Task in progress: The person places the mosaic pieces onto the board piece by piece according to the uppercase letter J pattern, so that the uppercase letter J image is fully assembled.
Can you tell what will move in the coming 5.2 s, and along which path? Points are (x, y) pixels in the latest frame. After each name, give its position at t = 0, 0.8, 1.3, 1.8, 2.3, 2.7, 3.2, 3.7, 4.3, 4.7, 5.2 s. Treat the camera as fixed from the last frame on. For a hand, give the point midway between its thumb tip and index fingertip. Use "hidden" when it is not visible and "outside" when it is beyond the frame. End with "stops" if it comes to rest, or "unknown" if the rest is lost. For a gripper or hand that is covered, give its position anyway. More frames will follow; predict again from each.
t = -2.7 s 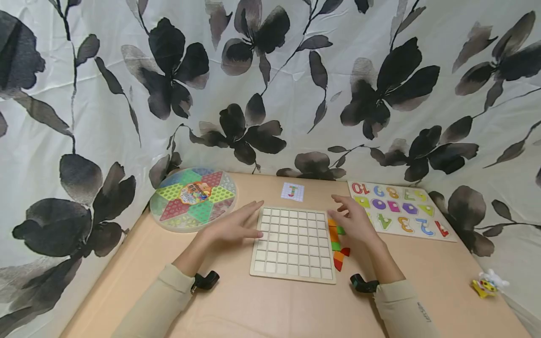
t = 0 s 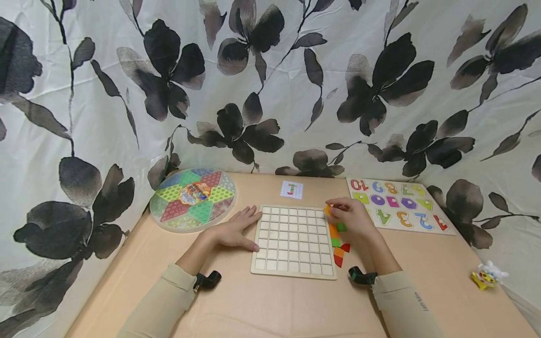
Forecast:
orange square mosaic tile: (327, 210) (312, 199) (294, 202) (287, 209) (286, 215) stops
right hand: (328, 207) (312, 199) (294, 203) (287, 212) (285, 216) (284, 218) (283, 219) (283, 219) (287, 212) (299, 200) (313, 199)

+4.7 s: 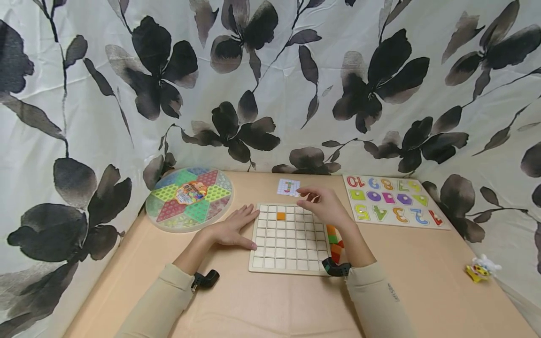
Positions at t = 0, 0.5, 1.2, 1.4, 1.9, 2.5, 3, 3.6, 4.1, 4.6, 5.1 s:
green square mosaic tile: (338, 225) (338, 225) (338, 225) (338, 225) (338, 225) (337, 225) (337, 224) (337, 224) (337, 224) (331, 219) (324, 212)
right hand: (296, 198) (309, 197) (325, 207) (328, 209) (333, 219) (332, 225) (333, 225) (335, 225) (336, 224) (331, 218) (324, 212)

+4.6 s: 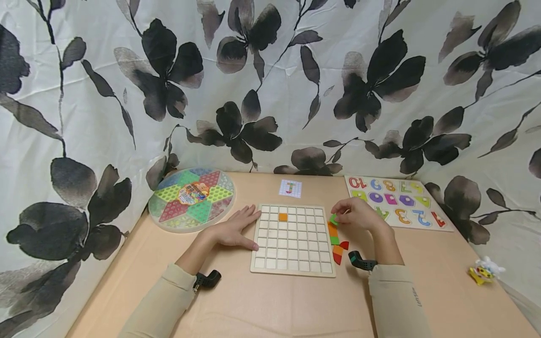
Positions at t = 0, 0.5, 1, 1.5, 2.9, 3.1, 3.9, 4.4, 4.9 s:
green square mosaic tile: (334, 219) (326, 212) (316, 210) (303, 211) (294, 216) stops
right hand: (333, 217) (327, 211) (316, 211) (304, 212) (293, 217) stops

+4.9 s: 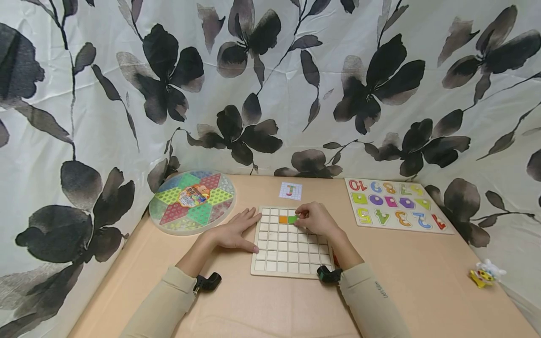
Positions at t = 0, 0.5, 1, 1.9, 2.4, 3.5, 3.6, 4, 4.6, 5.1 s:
right hand: (293, 220) (300, 210) (309, 207) (324, 210) (327, 215) (328, 227) (329, 227) (329, 228) (329, 226) (330, 220)

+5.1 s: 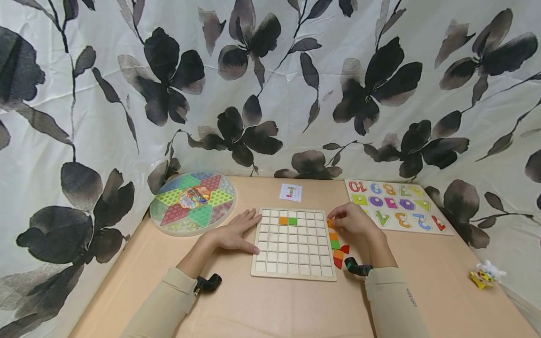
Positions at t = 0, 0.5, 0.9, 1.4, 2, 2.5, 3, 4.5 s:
orange square mosaic tile: (330, 223) (328, 219) (325, 216) (317, 216) (310, 214) (305, 217) (303, 220) (301, 221)
right hand: (330, 221) (328, 216) (325, 213) (316, 212) (309, 214) (305, 217) (302, 221) (301, 224)

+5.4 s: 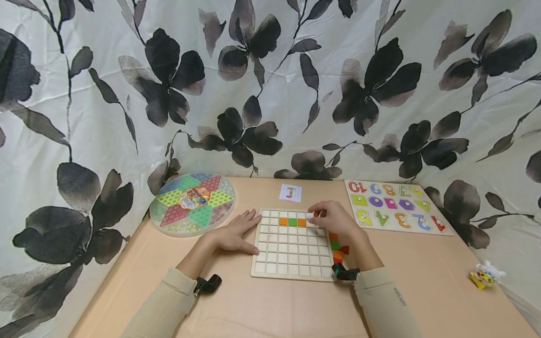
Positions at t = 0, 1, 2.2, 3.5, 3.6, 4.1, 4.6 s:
right hand: (308, 217) (326, 221) (330, 238) (330, 235) (330, 235) (330, 233) (329, 225)

